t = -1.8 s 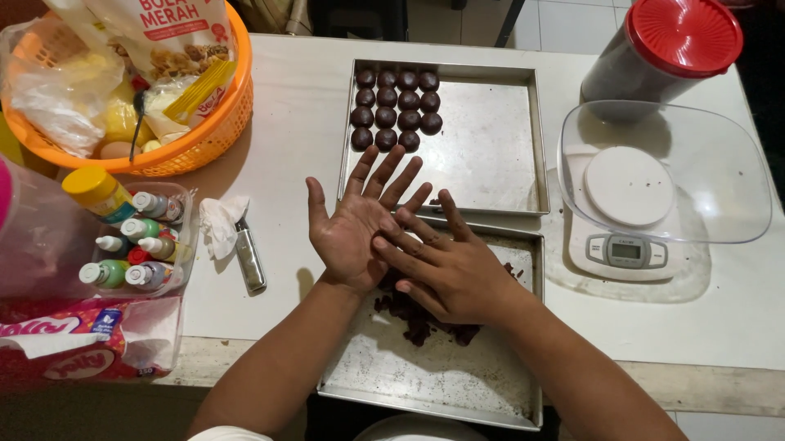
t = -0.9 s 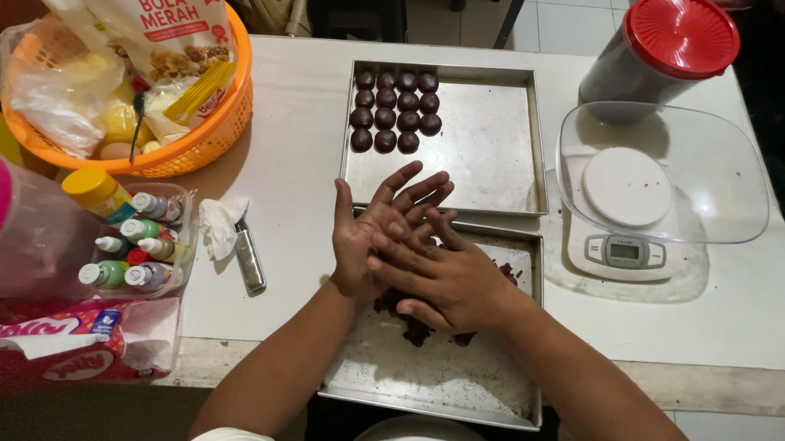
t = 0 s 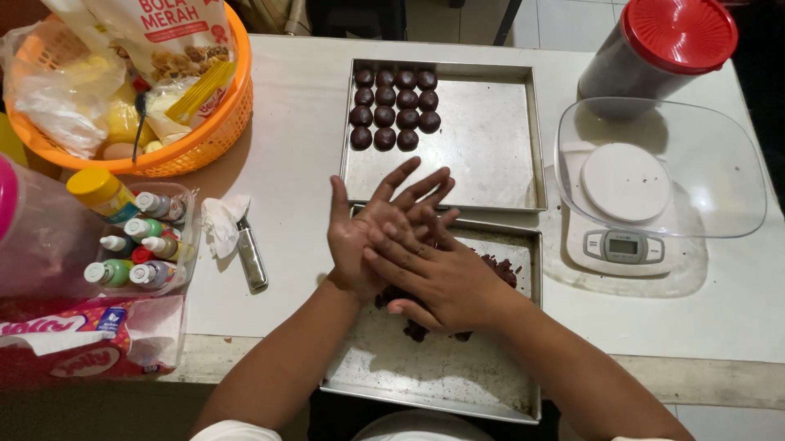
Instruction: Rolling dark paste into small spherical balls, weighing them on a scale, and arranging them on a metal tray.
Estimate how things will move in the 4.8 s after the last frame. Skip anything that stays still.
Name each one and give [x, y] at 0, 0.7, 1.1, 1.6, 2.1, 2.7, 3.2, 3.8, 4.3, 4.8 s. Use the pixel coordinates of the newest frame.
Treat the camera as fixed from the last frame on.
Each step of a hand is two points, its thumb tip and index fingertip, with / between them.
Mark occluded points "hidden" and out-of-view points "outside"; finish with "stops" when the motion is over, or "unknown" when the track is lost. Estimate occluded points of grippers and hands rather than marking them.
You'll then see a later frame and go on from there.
left hand: [331, 177]/[417, 156] [313, 179]/[395, 152] [343, 179]/[431, 171] [352, 183]/[446, 180] [339, 177]/[396, 162] [364, 175]/[401, 168] [366, 178]/[405, 169] [357, 170]/[396, 165] [318, 180]/[395, 159] [307, 177]/[389, 146]
right hand: [384, 303]/[362, 248] [379, 310]/[354, 261] [383, 326]/[354, 278] [391, 291]/[376, 236] [387, 285]/[371, 232] [567, 389]/[606, 423] [571, 351]/[618, 421] [430, 364]/[434, 372] [374, 291]/[348, 239] [391, 281]/[368, 234]

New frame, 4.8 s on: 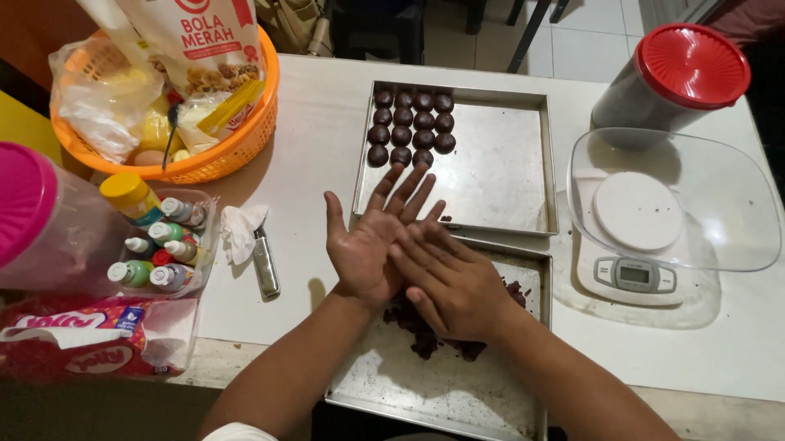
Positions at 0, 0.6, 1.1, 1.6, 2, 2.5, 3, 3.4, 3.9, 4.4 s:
left hand: [327, 191]/[407, 165] [336, 198]/[426, 176] [325, 193]/[402, 162] [333, 196]/[417, 169] [337, 196]/[427, 173] [324, 196]/[405, 164] [331, 195]/[407, 166] [358, 192]/[435, 178] [346, 194]/[429, 177] [349, 195]/[420, 175]
right hand: [403, 295]/[383, 248] [401, 281]/[386, 236] [395, 308]/[370, 264] [399, 288]/[382, 247] [410, 278]/[391, 237] [407, 294]/[384, 254] [393, 319]/[367, 272] [391, 328]/[363, 282] [411, 278]/[396, 238] [399, 319]/[371, 280]

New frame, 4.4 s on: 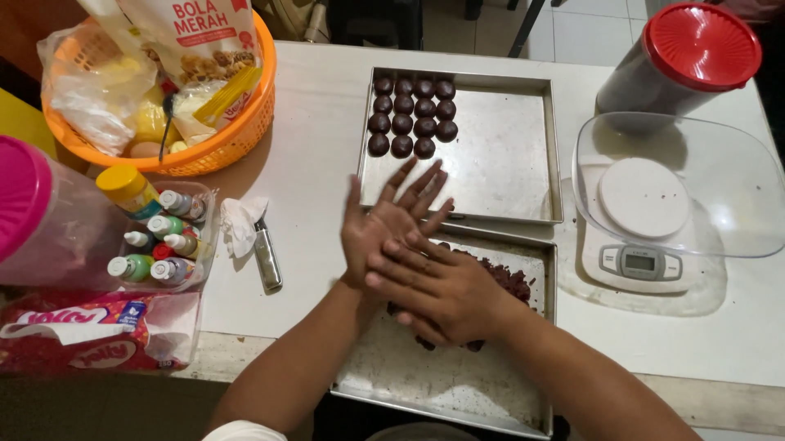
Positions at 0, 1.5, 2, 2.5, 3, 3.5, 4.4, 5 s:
left hand: [347, 184]/[419, 162] [340, 183]/[428, 160] [318, 183]/[399, 146] [344, 182]/[428, 160] [337, 180]/[388, 160] [327, 185]/[399, 156] [321, 193]/[397, 158] [317, 188]/[396, 152]
right hand: [400, 308]/[371, 270] [386, 308]/[364, 270] [403, 291]/[383, 255] [389, 299]/[368, 262] [400, 279]/[374, 239] [390, 291]/[367, 250] [394, 283]/[372, 242] [391, 292]/[373, 246]

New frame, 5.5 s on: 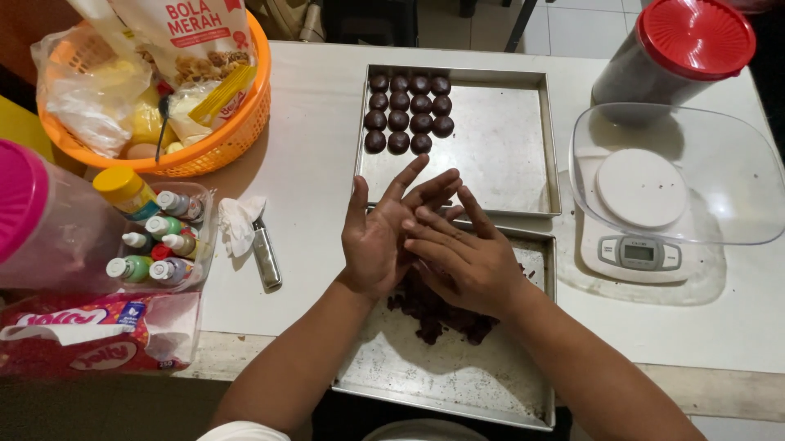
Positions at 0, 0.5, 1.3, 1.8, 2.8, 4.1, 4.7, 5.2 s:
left hand: [351, 178]/[427, 155] [439, 202]/[454, 200] [445, 205]/[446, 185] [449, 211]/[452, 201] [448, 207]/[448, 200] [448, 208]/[450, 204] [447, 207]/[447, 203] [442, 204]/[446, 199]
right hand: [412, 258]/[401, 239] [456, 211]/[458, 197] [449, 216]/[464, 185] [447, 226]/[467, 191] [444, 226]/[464, 190] stops

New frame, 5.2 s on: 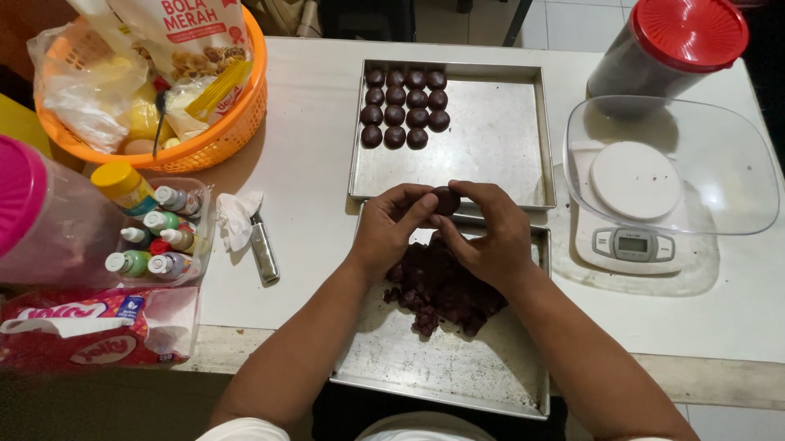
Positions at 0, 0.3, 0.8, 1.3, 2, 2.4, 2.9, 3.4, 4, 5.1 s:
left hand: [435, 197]/[439, 192] [435, 196]/[439, 194] [441, 202]/[442, 196] [447, 204]/[446, 195] [447, 209]/[445, 195] [449, 211]/[447, 199] [438, 199]/[440, 194] stops
right hand: [438, 216]/[451, 181] [437, 218]/[445, 182] [437, 220]/[451, 181] [447, 216]/[450, 178] [456, 205]/[453, 189] [459, 203]/[458, 191] [441, 218]/[448, 182] stops

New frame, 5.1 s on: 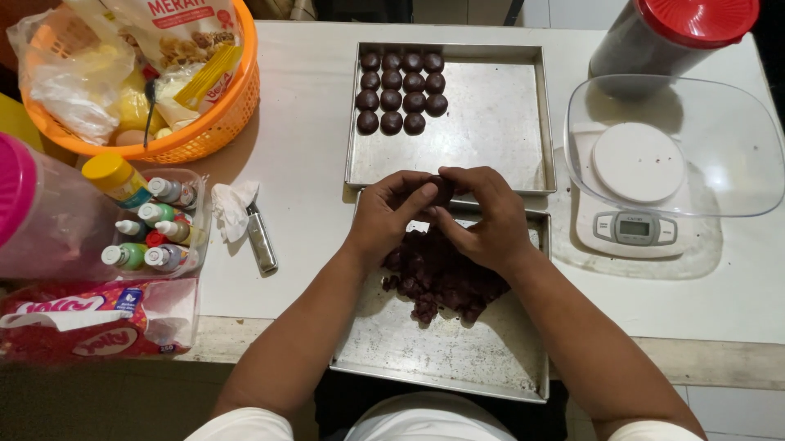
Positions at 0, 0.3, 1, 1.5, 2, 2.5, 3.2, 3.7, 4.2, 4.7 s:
left hand: [436, 186]/[438, 180] [438, 187]/[437, 178] [442, 191]/[441, 177] [439, 190]/[441, 181] [440, 191]/[442, 183] [421, 175]/[428, 170] [406, 190]/[401, 155] [408, 190]/[409, 159] [408, 183]/[406, 163] [404, 174]/[402, 160]

